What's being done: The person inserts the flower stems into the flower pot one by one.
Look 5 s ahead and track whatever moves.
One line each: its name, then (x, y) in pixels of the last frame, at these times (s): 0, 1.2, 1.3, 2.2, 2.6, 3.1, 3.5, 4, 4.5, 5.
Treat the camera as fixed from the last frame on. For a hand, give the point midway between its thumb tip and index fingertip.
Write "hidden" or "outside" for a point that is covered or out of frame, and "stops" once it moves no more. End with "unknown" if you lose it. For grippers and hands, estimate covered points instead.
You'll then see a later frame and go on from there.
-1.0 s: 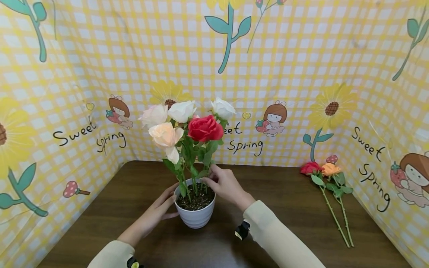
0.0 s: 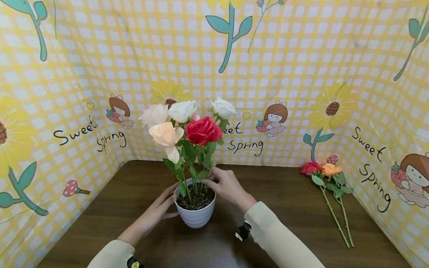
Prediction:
right hand: (200, 181) (202, 182) (204, 181) (236, 182) (263, 182) (298, 187) (314, 192) (319, 203) unknown

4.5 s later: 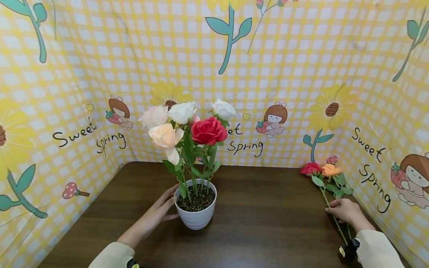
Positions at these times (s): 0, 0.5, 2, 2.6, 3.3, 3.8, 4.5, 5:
red rose with stem: (323, 192) (323, 192) (294, 154) (271, 142) (239, 131) (223, 129) (210, 139) (200, 145)

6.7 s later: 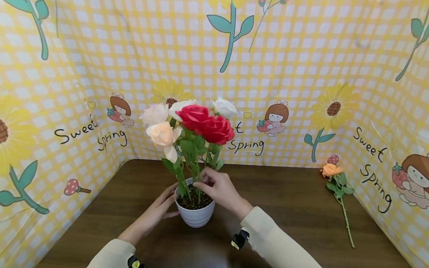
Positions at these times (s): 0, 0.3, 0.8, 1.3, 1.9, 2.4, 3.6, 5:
right hand: (190, 183) (188, 182) (188, 183) (190, 186) (187, 189) (187, 188) (209, 185) (310, 191)

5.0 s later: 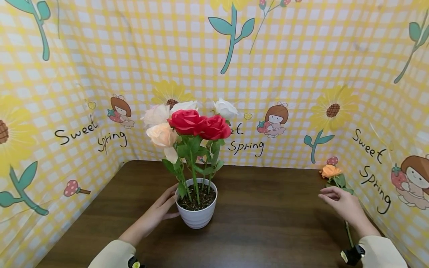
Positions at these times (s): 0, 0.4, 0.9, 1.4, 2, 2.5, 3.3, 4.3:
orange rose with stem: (338, 187) (338, 187) (338, 187) (339, 192) (340, 198) (336, 188) (315, 164) (276, 146)
right hand: (310, 192) (328, 198) (334, 207) unknown

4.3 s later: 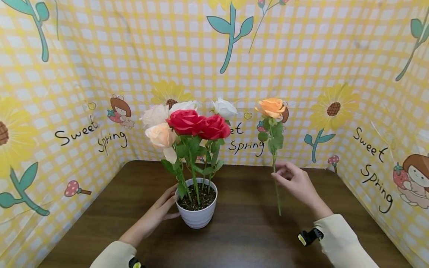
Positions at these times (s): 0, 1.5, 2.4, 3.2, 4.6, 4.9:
orange rose with stem: (274, 146) (227, 130) (209, 141) (208, 144) (210, 147) (208, 147)
right hand: (265, 170) (213, 167) (202, 173) (200, 177) (202, 183) (200, 184)

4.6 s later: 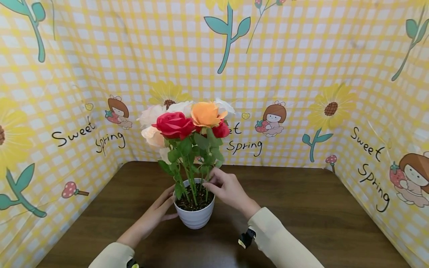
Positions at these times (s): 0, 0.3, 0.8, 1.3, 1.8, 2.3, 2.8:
orange rose with stem: (208, 147) (206, 148) (201, 149) stops
right hand: (199, 183) (198, 184) (196, 185) (194, 184) (195, 183) (203, 184) (220, 188)

